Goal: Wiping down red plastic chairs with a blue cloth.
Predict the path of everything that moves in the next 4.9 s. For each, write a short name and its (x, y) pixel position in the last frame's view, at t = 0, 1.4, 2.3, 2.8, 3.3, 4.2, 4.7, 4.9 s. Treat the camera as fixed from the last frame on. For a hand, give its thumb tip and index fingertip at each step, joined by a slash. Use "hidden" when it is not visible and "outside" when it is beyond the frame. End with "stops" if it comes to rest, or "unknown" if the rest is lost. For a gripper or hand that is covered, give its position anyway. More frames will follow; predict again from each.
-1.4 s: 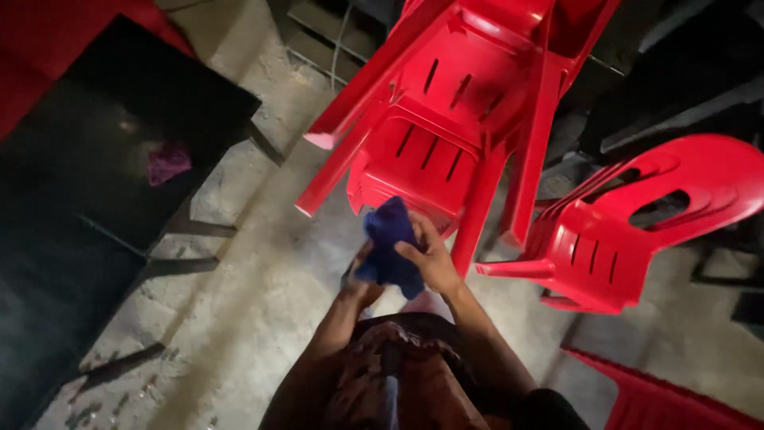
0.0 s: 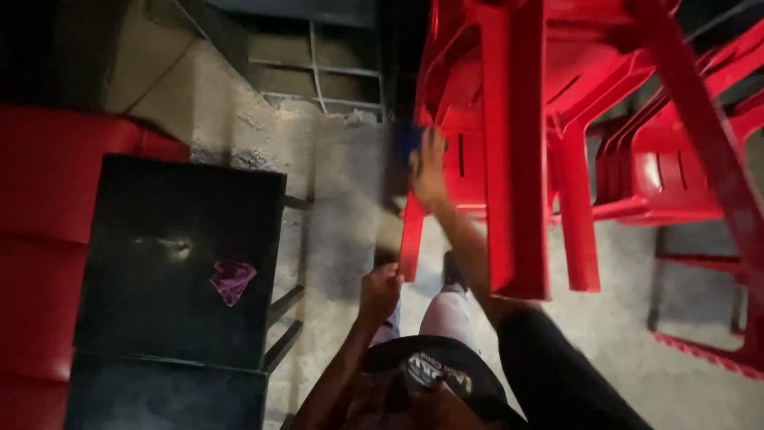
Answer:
blue cloth: (407, 143) (412, 234) (596, 274) (598, 266) (600, 257) (698, 280) (727, 267) outside
red plastic chair: (543, 60) (542, 88) (592, 96) (634, 47) (728, 40) (645, 66) (688, 105) (670, 100)
left hand: (398, 276)/(399, 271) (408, 280)/(404, 269) (531, 296)/(534, 272) outside (655, 282)/(668, 218) (453, 202)/(428, 175) (575, 149)/(537, 98) (596, 179)/(560, 127)
right hand: (410, 162)/(421, 138) (415, 249)/(423, 221) (612, 287)/(603, 266) (597, 211)/(569, 211) (608, 260)/(600, 253) (640, 277)/(706, 263) (652, 282)/(676, 254) outside

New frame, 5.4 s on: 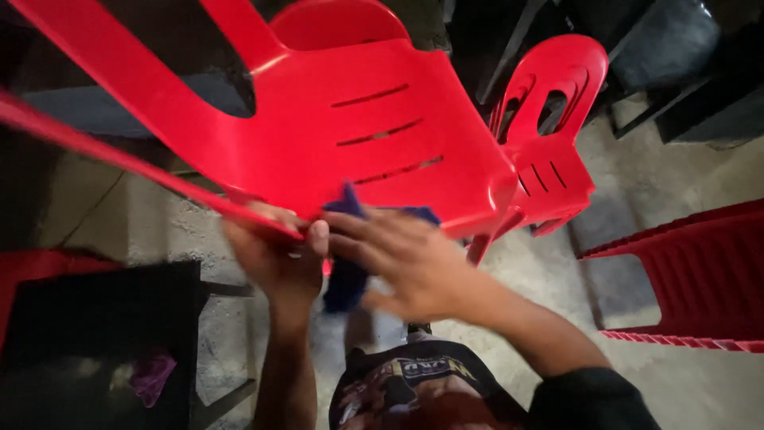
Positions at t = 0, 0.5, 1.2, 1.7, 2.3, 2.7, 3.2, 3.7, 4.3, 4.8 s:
blue cloth: (353, 245) (394, 223) (373, 196) (374, 199) (496, 212) (579, 258) (598, 309) (646, 275) (684, 204) (650, 139)
red plastic chair: (352, 134) (342, 167) (386, 212) (416, 200) (419, 223) (483, 218) (507, 227) (562, 192) (607, 139) (583, 100)
left hand: (283, 220)/(258, 212) (274, 251)/(242, 261) (333, 240)/(324, 252) (296, 236)/(308, 225) (338, 243)/(319, 214) (383, 184)/(354, 129) (379, 141)/(414, 106) (439, 83)/(451, 70) outside/(580, 14) outside/(552, 7)
right hand: (369, 279)/(342, 229) (397, 257)/(394, 205) (384, 222)/(375, 195) (392, 221)/(388, 196) (493, 192)/(497, 192) (577, 237)/(574, 232) (611, 291)/(605, 280) (659, 259)/(653, 253) (691, 186)/(685, 187) (649, 125)/(649, 134)

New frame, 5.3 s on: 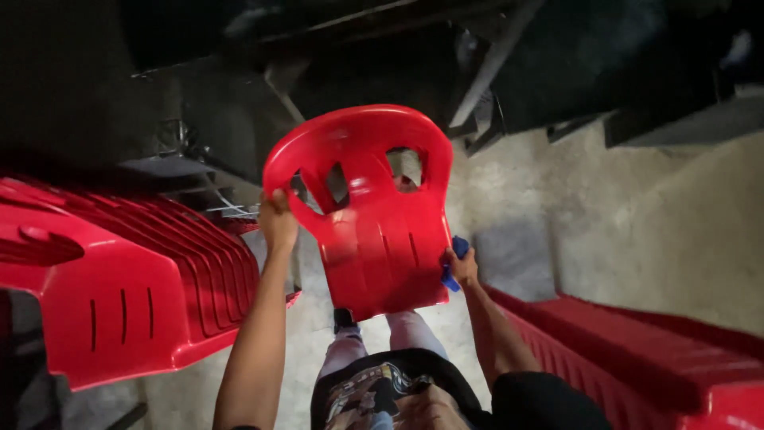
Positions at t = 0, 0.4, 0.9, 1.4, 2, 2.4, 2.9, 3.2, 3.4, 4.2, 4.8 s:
blue cloth: (455, 262) (447, 267) (349, 280) (235, 374) outside outside outside outside outside (107, 287) (92, 298)
red plastic chair: (380, 233) (393, 241) stops
left hand: (279, 189)/(284, 196) (313, 192)/(318, 192) (333, 289)/(331, 285) (159, 418)/(170, 412) outside outside outside outside outside (54, 410)/(48, 396) (71, 385)/(59, 363)
right hand: (447, 249)/(464, 246) (441, 260)/(445, 253) (353, 293)/(349, 276) (266, 331)/(278, 318) outside (68, 390)/(70, 377) outside/(34, 397) outside/(50, 390) (57, 416)/(77, 392) (83, 316)/(87, 282) (77, 327)/(67, 298)

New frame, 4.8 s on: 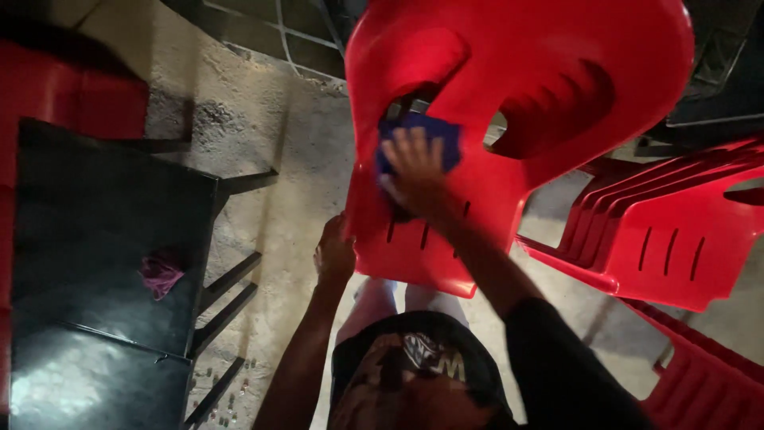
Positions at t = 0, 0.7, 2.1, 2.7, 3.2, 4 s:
blue cloth: (418, 155) (402, 160) (426, 165) (498, 243) (492, 174) (412, 164)
left hand: (353, 238)/(346, 210) (362, 242)/(355, 217) (395, 277)/(381, 240) (397, 276)/(384, 240) (400, 279)/(389, 239) (346, 283)/(345, 264)
right hand: (385, 180)/(391, 143) (365, 190)/(376, 151) (395, 202)/(394, 164) (451, 249)/(474, 223) (446, 173)/(471, 142) (388, 173)/(405, 140)

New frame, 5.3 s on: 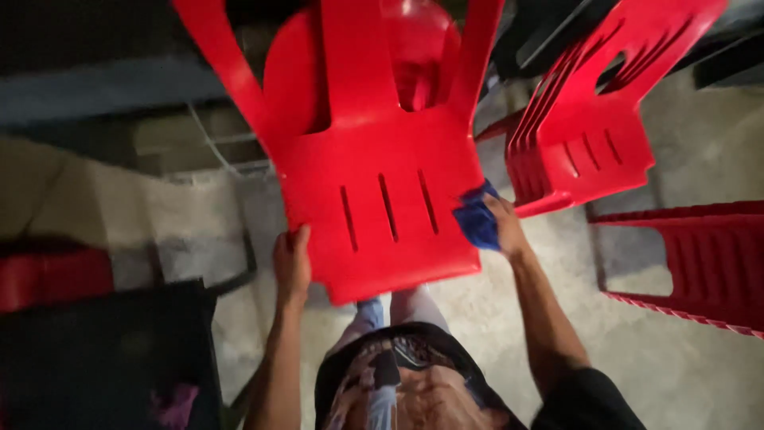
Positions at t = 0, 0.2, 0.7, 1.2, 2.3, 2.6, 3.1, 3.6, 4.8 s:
blue cloth: (480, 217) (530, 229) (545, 205) (511, 158) (513, 111) (482, 133) (537, 134) (511, 164) (466, 260)
red plastic chair: (382, 185) (385, 176) (405, 142) (375, 120) (402, 66) (444, 50) (442, 61) (397, 49) (417, 1)
left hand: (303, 228)/(302, 233) (260, 236)/(273, 226) (265, 187)/(290, 177) (421, 265)/(416, 179) (340, 196)/(338, 131) (382, 144)/(370, 87) (391, 160)/(360, 73) (307, 130)/(277, 65) (293, 69)/(302, 14)
right hand: (486, 197)/(468, 202) (539, 211)/(515, 192) (575, 187)/(557, 177) (536, 130)/(517, 133) (476, 165)/(496, 121) (385, 179)/(403, 123) (454, 159)/(476, 110) (477, 214)/(497, 175) (466, 255)/(469, 253)

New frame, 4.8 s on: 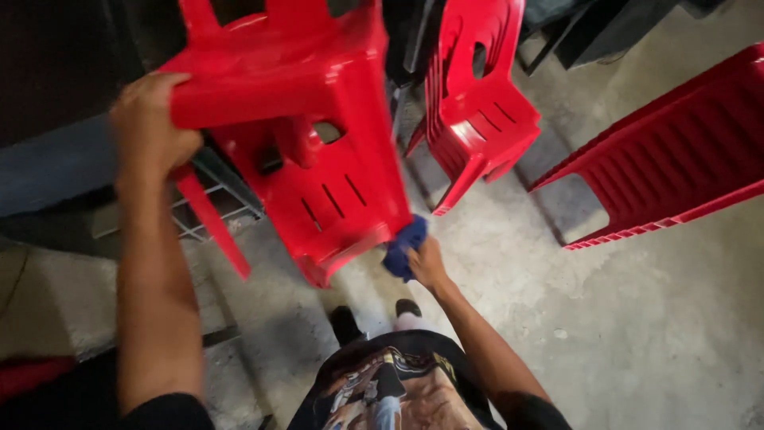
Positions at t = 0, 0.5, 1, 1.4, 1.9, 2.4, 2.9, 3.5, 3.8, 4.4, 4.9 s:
blue cloth: (405, 247) (386, 268) (393, 279) (400, 239) (377, 224) (388, 217) (367, 235) (353, 212) (340, 196) (386, 138) (314, 101)
red plastic chair: (281, 54) (226, 88) (224, 103) (228, 98) (233, 85) (239, 94) (253, 71) (252, 65) (243, 72) (243, 70) (244, 62)
left hand: (192, 126)/(184, 82) (321, 176)/(330, 166) (322, 167)/(327, 159) (328, 155)/(344, 172) (337, 156)/(352, 168) (356, 180)/(311, 165) (325, 188)/(283, 167) (308, 182)/(263, 162) (299, 183)/(243, 172) (323, 184)/(285, 163) (327, 175)/(339, 175)
right hand: (403, 243)/(405, 241) (380, 264)/(377, 265) (388, 274)/(393, 268) (398, 271)/(395, 241) (376, 263)/(360, 231) (384, 202)/(376, 203) (369, 229)/(353, 212) (369, 171)/(323, 161) (368, 172)/(324, 162) (354, 158)/(355, 130) (321, 138)/(332, 87)

